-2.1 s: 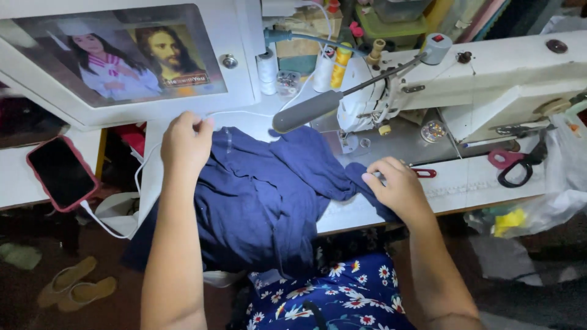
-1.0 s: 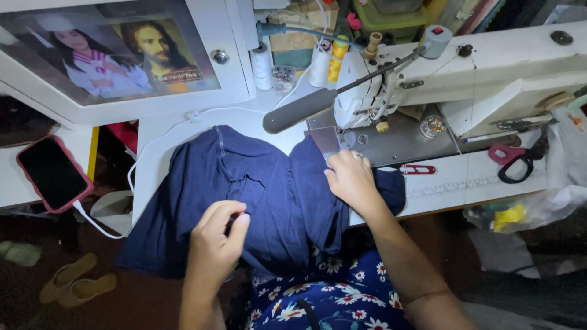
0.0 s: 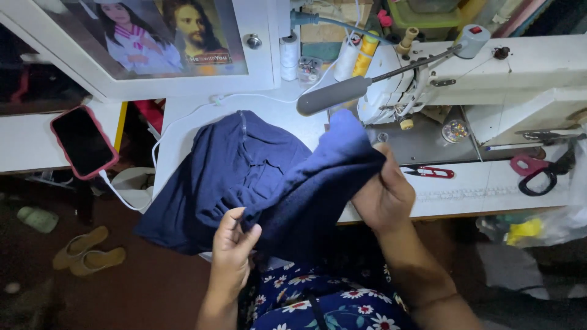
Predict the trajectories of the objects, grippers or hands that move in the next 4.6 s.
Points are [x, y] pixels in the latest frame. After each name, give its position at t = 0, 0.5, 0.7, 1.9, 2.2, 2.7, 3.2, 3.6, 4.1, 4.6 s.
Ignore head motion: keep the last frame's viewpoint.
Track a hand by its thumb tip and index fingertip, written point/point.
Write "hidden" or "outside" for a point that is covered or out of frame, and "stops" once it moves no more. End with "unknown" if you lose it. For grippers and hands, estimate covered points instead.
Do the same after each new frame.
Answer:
navy blue garment: [266, 188] [261, 186] [254, 185] [244, 181] [243, 180] [241, 184] [240, 193] [261, 215] [270, 187] [269, 174]
left hand: [260, 227]/[251, 211] [251, 218]/[249, 209] [237, 208]/[241, 197] [268, 186]/[260, 195] [274, 193]/[262, 201] [294, 220]/[288, 225] [294, 259]/[259, 237] [184, 269]/[165, 260] [197, 113]/[200, 98] [288, 192]/[269, 183]
right hand: [387, 163]/[375, 165] [376, 141]/[364, 138] [361, 166]/[353, 164] [278, 186]/[279, 182] [280, 187]/[280, 188] [299, 185]/[313, 190] [263, 157]/[253, 166] [330, 194]/[331, 194] [372, 208]/[372, 206] [330, 173]/[321, 156]

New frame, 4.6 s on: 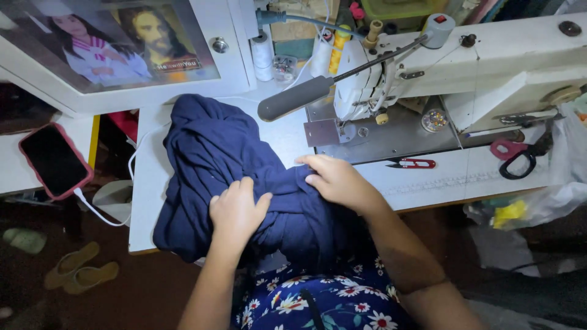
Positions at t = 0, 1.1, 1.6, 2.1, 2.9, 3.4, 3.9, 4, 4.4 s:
navy blue garment: [248, 182] [227, 188] [261, 169] [239, 169] [246, 156] [252, 172] [251, 161] [250, 164] [248, 167]
left hand: [269, 198]/[250, 189] [222, 237]/[212, 214] [241, 124]/[225, 99] [303, 255]/[297, 238] [242, 168]/[246, 174] [249, 152]/[254, 153] [247, 160]/[250, 159] [244, 167]/[245, 166] [238, 173]/[243, 173]
right hand: [308, 176]/[298, 160] [277, 242]/[262, 221] [283, 117]/[279, 107] [314, 218]/[307, 219] [263, 160]/[266, 166] [266, 150]/[270, 157] [269, 155]/[276, 154] [266, 153]/[263, 144] [262, 157]/[263, 156]

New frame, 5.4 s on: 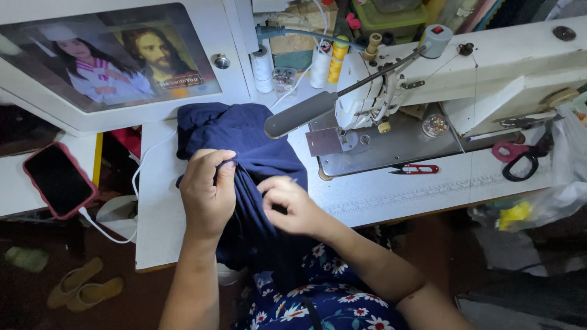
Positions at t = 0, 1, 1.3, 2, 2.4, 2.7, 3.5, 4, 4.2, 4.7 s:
navy blue garment: [248, 179] [264, 180] [263, 181] [264, 184] [261, 184] [259, 185] [265, 186] [261, 184] stops
left hand: [228, 157]/[231, 153] [259, 160]/[261, 154] [249, 154]/[252, 151] [244, 159]/[247, 159] [238, 176]/[241, 172] [235, 187]/[238, 184] [252, 122]/[254, 116] [250, 127]/[254, 127] [251, 129]/[256, 126] [257, 136]/[253, 129]
right hand: [259, 212]/[266, 214] [293, 180]/[293, 166] [321, 206]/[320, 196] [307, 194]/[309, 189] [316, 172]/[315, 172] [331, 170]/[331, 174] [331, 165]/[330, 173] [303, 156]/[304, 151] [311, 154]/[309, 151] [326, 149]/[328, 143]

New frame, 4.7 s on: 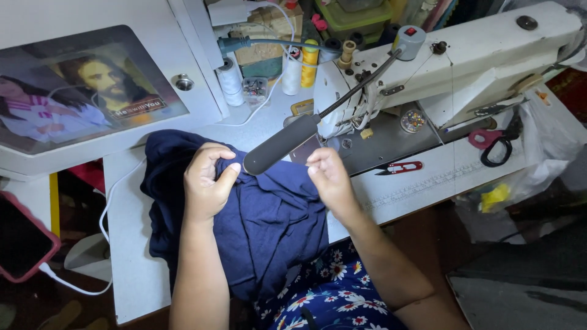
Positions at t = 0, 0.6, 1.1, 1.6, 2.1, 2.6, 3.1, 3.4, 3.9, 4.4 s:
navy blue garment: [246, 211] [243, 212] [243, 213] [243, 214] [247, 217] [247, 217] [248, 218] [252, 222] [267, 223] [275, 212]
left hand: [237, 163]/[232, 157] [234, 162]/[229, 157] [240, 163]/[234, 163] [242, 163]/[234, 166] [250, 168]/[241, 173] [249, 168]/[244, 169] [251, 168]/[253, 165] [250, 168]/[249, 166] [299, 141]/[299, 137] [318, 145]/[313, 146]
right hand: [313, 164]/[313, 158] [274, 197]/[275, 182] [287, 177]/[291, 175] [299, 176]/[301, 175] [306, 175]/[304, 172] [311, 173]/[312, 169] [315, 168]/[310, 164] [313, 179]/[312, 173] [341, 199]/[341, 182] [344, 192]/[344, 183]

